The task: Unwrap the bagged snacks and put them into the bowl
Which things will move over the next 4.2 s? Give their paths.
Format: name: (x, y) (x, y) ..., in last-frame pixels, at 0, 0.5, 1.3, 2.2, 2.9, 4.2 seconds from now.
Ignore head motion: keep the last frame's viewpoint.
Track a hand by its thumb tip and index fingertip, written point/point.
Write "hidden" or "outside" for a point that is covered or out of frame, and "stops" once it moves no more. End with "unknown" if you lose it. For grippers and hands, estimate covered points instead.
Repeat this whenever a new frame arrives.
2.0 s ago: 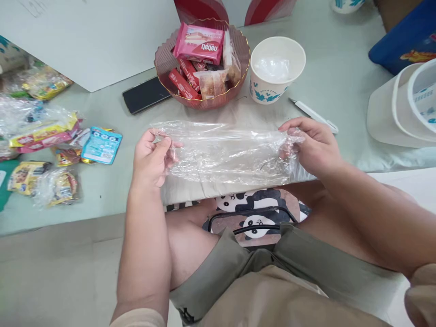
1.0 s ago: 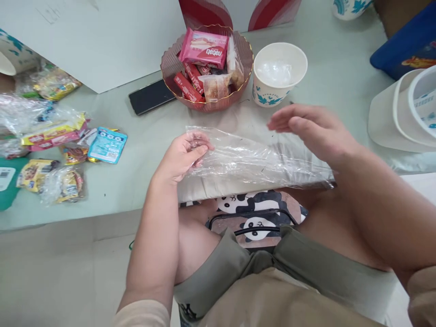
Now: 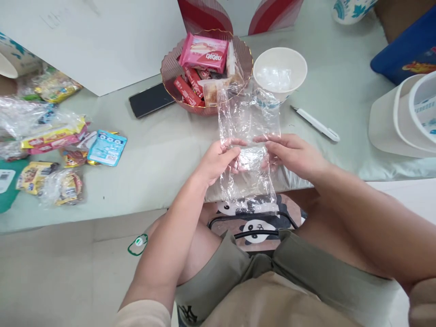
clear plastic wrap: (249, 150) (250, 159) (250, 170) (251, 151) (250, 159) (250, 160)
left hand: (245, 148)/(246, 145) (241, 150)/(243, 149) (240, 160)/(239, 145) (241, 150)/(242, 145) (238, 164)/(240, 149) (251, 166)/(252, 145)
right hand: (259, 144)/(249, 143) (266, 152)/(257, 135) (271, 143)/(271, 120) (254, 152)/(260, 148) (265, 150)/(267, 147) (248, 160)/(253, 146)

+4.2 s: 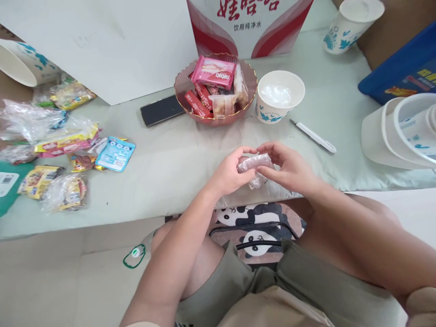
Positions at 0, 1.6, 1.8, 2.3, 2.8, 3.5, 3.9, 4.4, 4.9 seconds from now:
clear plastic wrap: (255, 167) (276, 98) stops
white utility knife: (314, 136) (314, 136) (314, 136) (314, 136) (314, 136) (306, 131) (299, 130) (263, 158) (298, 137)
clear plastic wrap: hidden hidden hidden (127, 162) (212, 129) (233, 154) (242, 150) (233, 147) (233, 153)
blue snack packet: (115, 154) (115, 154) (116, 158) (133, 154) (229, 148) (238, 147) (242, 146) (235, 142) (235, 152)
yellow snack bar: hidden hidden hidden hidden (207, 137) (217, 146) (229, 141) (220, 142) (236, 155)
left hand: (257, 173)/(258, 153) (211, 153)/(205, 170) (219, 200)/(211, 209) (205, 204)/(194, 217) (218, 176)/(223, 163) (237, 151)/(227, 138) (245, 153)/(234, 137) (236, 150)/(219, 138) (231, 158)/(226, 152)
right hand: (255, 167)/(258, 154) (169, 101)/(170, 96) (120, 165)/(117, 150) (129, 162)/(129, 149) (223, 155)/(218, 142) (301, 138)/(307, 135) (303, 132)/(296, 145) (265, 163)/(277, 178) (292, 141)/(292, 134)

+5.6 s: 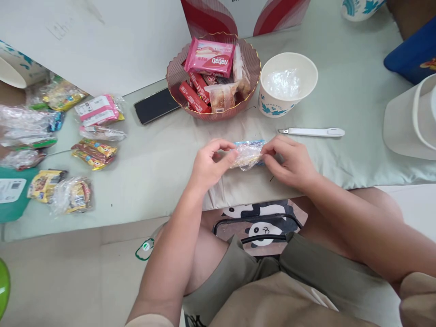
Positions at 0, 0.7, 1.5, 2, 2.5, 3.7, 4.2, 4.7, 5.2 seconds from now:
clear plastic wrap: (247, 155) (257, 152) (247, 139) (246, 146) (241, 149) (236, 168) (239, 169) (239, 171) (245, 169)
blue snack packet: (249, 150) (259, 153) (240, 149) (241, 148) (246, 158) (234, 168) (229, 166) (245, 150) (179, 66)
yellow snack bar: (247, 161) (255, 160) (232, 145) (237, 150) (236, 150) (228, 154) (222, 159) (228, 139) (183, 37)
left hand: (239, 153)/(236, 152) (244, 158)/(229, 136) (194, 143)/(193, 148) (203, 136)/(205, 137) (177, 140)/(180, 141) (202, 147)/(189, 123) (183, 155)/(177, 127) (181, 158)/(179, 128) (184, 156)/(183, 126)
right hand: (266, 155)/(262, 160) (281, 152)/(282, 154) (302, 140)/(310, 125) (288, 136)/(280, 135) (284, 147)/(279, 149) (251, 162)/(241, 161) (234, 172)/(216, 149) (243, 157)/(229, 139) (181, 66)/(185, 53)

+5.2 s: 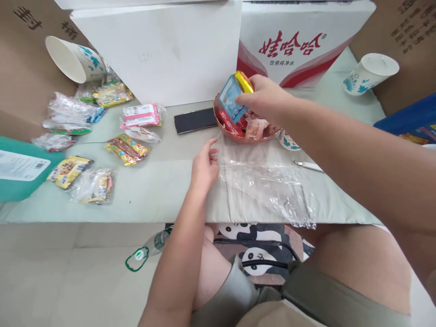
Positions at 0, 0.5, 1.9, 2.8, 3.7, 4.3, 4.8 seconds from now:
clear plastic wrap: (266, 186) (266, 186) (266, 179) (267, 175) (270, 165) (269, 176) (271, 182)
blue snack packet: (232, 99) (229, 110) stops
yellow snack bar: (244, 83) hidden (254, 110) stops
left hand: (213, 166)/(217, 141) (212, 167)/(216, 141) (231, 165)/(227, 168) (231, 162)/(225, 167) (233, 169)/(229, 174) (231, 175)/(220, 184) (230, 178)/(220, 168)

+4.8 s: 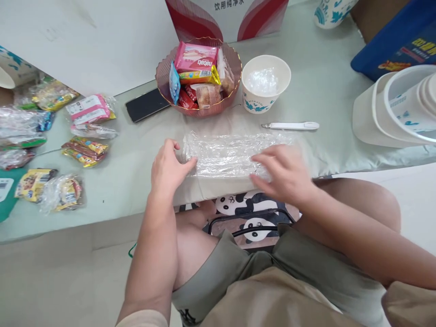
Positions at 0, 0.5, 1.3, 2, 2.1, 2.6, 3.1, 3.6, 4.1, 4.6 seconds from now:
clear plastic wrap: (238, 154) (245, 175) (310, 216) (253, 166) (252, 161) (252, 150) (247, 136) (253, 145) (247, 150) (246, 144)
left hand: (195, 160)/(180, 151) (182, 150)/(177, 153) (252, 169)/(245, 176) (242, 148)/(237, 145) (239, 147)/(234, 146) (229, 140)/(229, 141) (238, 142)/(234, 141) (222, 137)/(227, 143) (232, 156)/(236, 142) (244, 149)/(245, 138)
right hand: (251, 172)/(248, 158) (251, 193)/(246, 198) (281, 148)/(288, 156) (260, 139)/(262, 137) (263, 133)/(263, 133) (268, 126)/(267, 123) (259, 132)/(257, 119) (269, 132)/(261, 142) (250, 158)/(250, 153) (253, 149)/(246, 148)

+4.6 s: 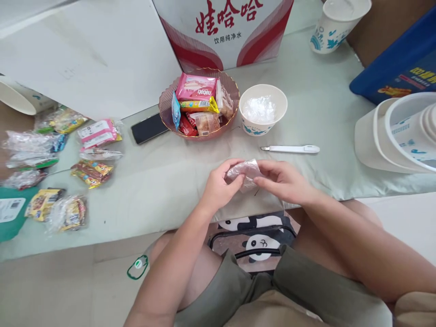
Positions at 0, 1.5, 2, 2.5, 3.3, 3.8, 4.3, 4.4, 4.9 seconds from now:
white utility knife: (291, 149) (291, 149) (291, 149) (291, 149) (291, 149) (274, 156) (260, 164) (266, 168) (290, 149)
clear plastic wrap: (245, 173) hidden (261, 114) stops
small pale snack in clear wrap: (101, 154) (101, 154) (101, 154) (100, 159) (208, 166) (234, 157) (237, 161) stops
left hand: (244, 175)/(245, 163) (225, 159)/(222, 158) (153, 153)/(156, 154) (109, 186)/(89, 192) (210, 181)/(200, 158) (235, 164)/(226, 147) (237, 169)/(230, 153) (236, 168)/(230, 153) (243, 173)/(239, 165)

